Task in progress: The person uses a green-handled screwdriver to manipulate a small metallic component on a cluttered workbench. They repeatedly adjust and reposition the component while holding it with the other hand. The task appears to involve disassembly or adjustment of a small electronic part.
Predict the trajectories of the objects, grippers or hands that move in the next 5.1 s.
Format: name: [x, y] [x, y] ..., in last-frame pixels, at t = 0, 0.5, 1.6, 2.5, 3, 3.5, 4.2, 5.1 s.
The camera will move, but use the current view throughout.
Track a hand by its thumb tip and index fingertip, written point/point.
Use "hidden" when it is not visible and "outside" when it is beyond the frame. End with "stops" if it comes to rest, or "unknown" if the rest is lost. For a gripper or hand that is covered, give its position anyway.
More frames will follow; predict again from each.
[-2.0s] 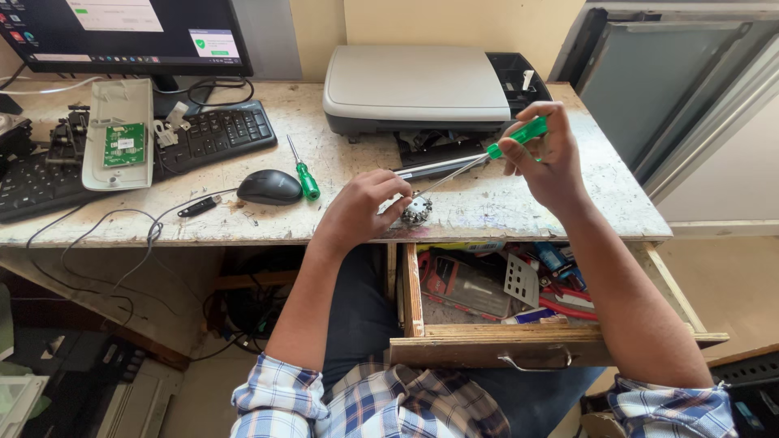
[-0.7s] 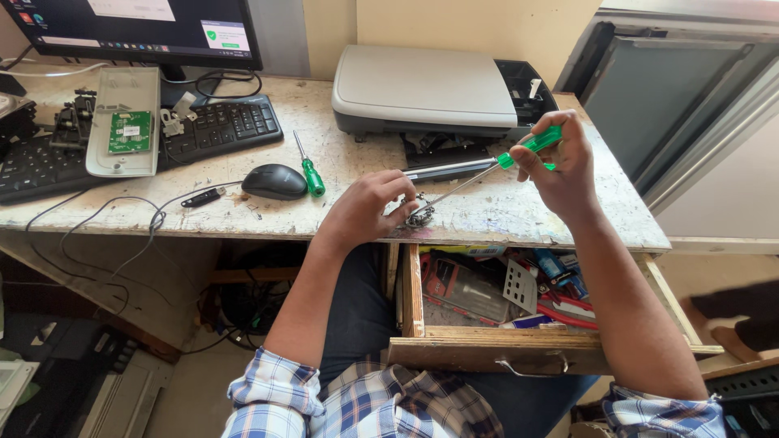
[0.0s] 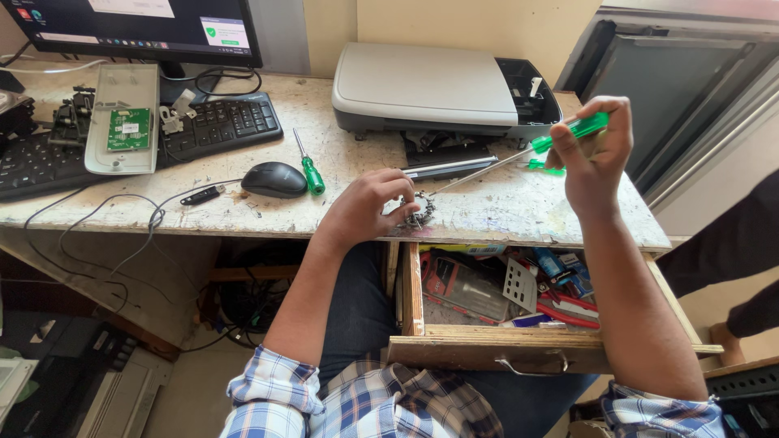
long green-handled screwdriver: [540, 145] [513, 156] [526, 149] [524, 144] [523, 147] [521, 154] [546, 154] [526, 160]
left hand: [421, 211]/[409, 205] [422, 215]/[413, 207] [420, 219]/[418, 194] stops
right hand: [558, 125]/[581, 116] [522, 141]/[546, 127] [537, 128]/[560, 117] [528, 132]/[527, 125] [461, 181]/[459, 184] [471, 171]/[466, 181] [502, 153]/[487, 164] [487, 162]/[474, 179]

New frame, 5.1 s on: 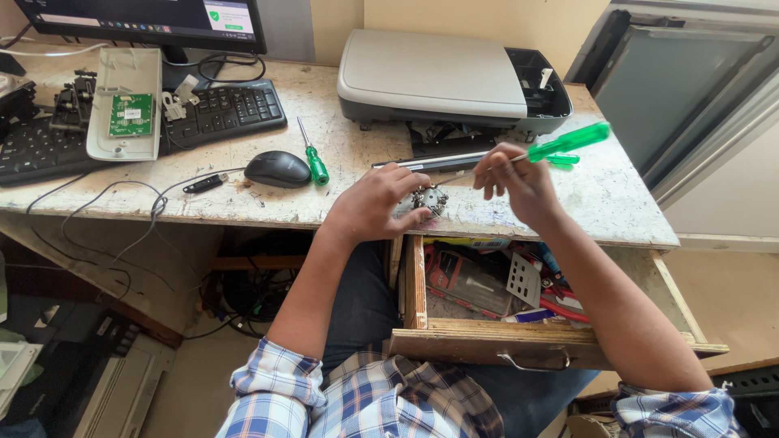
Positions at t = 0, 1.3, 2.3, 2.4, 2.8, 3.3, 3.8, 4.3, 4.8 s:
long green-handled screwdriver: [536, 153] [516, 141] [485, 222] [494, 221] [483, 226] [492, 226] [497, 239] [500, 245] [510, 234]
right hand: [495, 155]/[481, 172] [448, 160]/[453, 182] [437, 192]/[451, 195] [441, 190]/[457, 194] [439, 201]/[450, 199] [442, 192]/[460, 197] [440, 196]/[453, 200] [442, 202]/[453, 207] [452, 195]/[459, 198]

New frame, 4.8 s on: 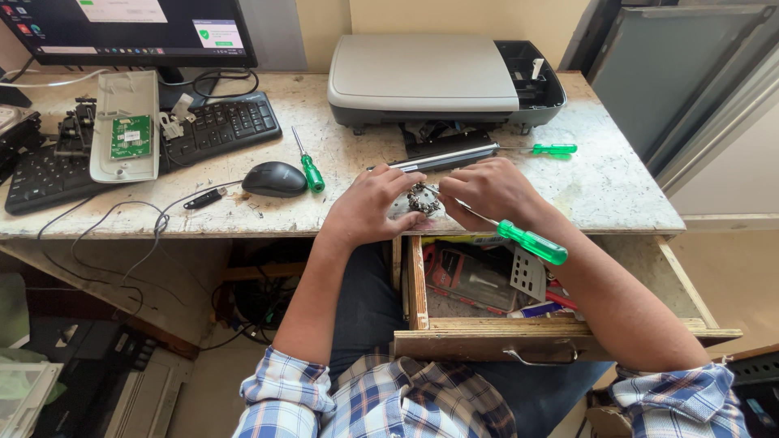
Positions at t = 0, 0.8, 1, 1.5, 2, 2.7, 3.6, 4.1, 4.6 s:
long green-handled screwdriver: [506, 229] [505, 224] [506, 224] [508, 224] [507, 221] [501, 221] [505, 215] [505, 214] [488, 230]
right hand: [446, 193]/[453, 196] [438, 196]/[457, 192] [439, 195]/[454, 188] [440, 194]/[450, 185] [439, 197]/[459, 191] [434, 197]/[458, 194] [438, 190]/[468, 196] [439, 190]/[466, 194] [428, 201]/[448, 203]

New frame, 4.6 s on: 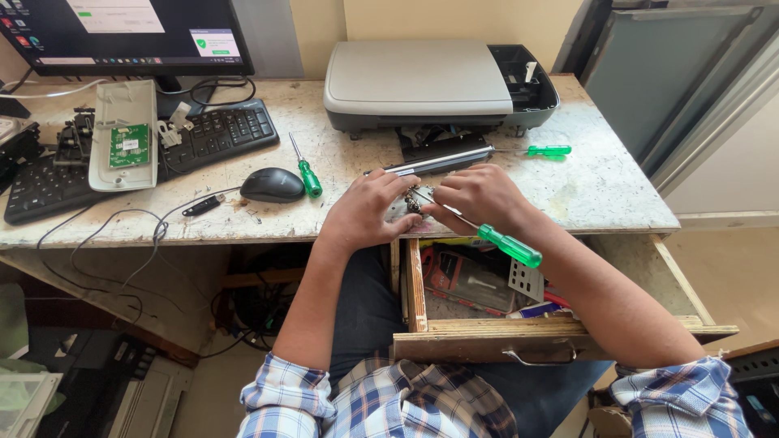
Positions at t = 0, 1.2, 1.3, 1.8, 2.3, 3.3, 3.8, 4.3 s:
long green-handled screwdriver: [486, 232] [500, 228] [499, 229] [503, 228] [496, 229] [503, 223] [495, 230] [500, 220]
right hand: [425, 204]/[446, 206] [440, 192]/[459, 204] [441, 193]/[458, 205] [447, 195]/[461, 209] [440, 199]/[458, 211] [447, 194]/[465, 207] [440, 198]/[453, 207] [440, 195]/[459, 205]

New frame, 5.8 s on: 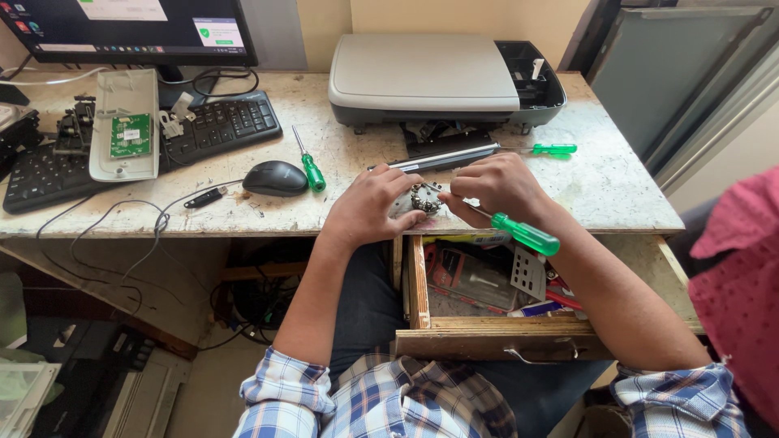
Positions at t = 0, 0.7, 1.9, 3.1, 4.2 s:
long green-handled screwdriver: [500, 221] [496, 222] [497, 214] [506, 186] [469, 211]
right hand: [444, 192]/[466, 202] [441, 190]/[459, 197] [437, 194]/[459, 196] [456, 175]/[473, 181] [439, 195]/[437, 187]

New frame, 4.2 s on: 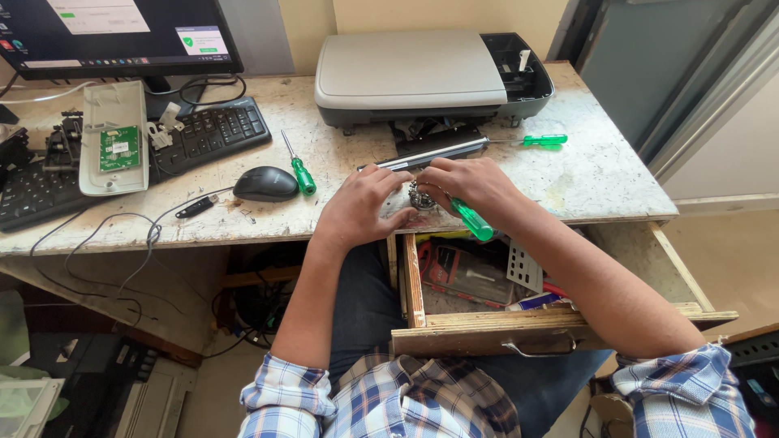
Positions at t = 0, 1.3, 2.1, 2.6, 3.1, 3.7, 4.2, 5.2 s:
left hand: [412, 215]/[410, 176] [410, 211]/[409, 174] [410, 211]/[409, 176] [410, 210]/[407, 177] [406, 207]/[407, 176] [410, 208]/[407, 179] [405, 209]/[399, 195] [404, 203]/[400, 197]
right hand: [429, 192]/[427, 185] [418, 195]/[440, 194] [420, 190]/[443, 193] [419, 199]/[434, 196] [421, 201]/[432, 193] [427, 200]/[432, 194] [431, 199]/[435, 194] [421, 201]/[429, 191]

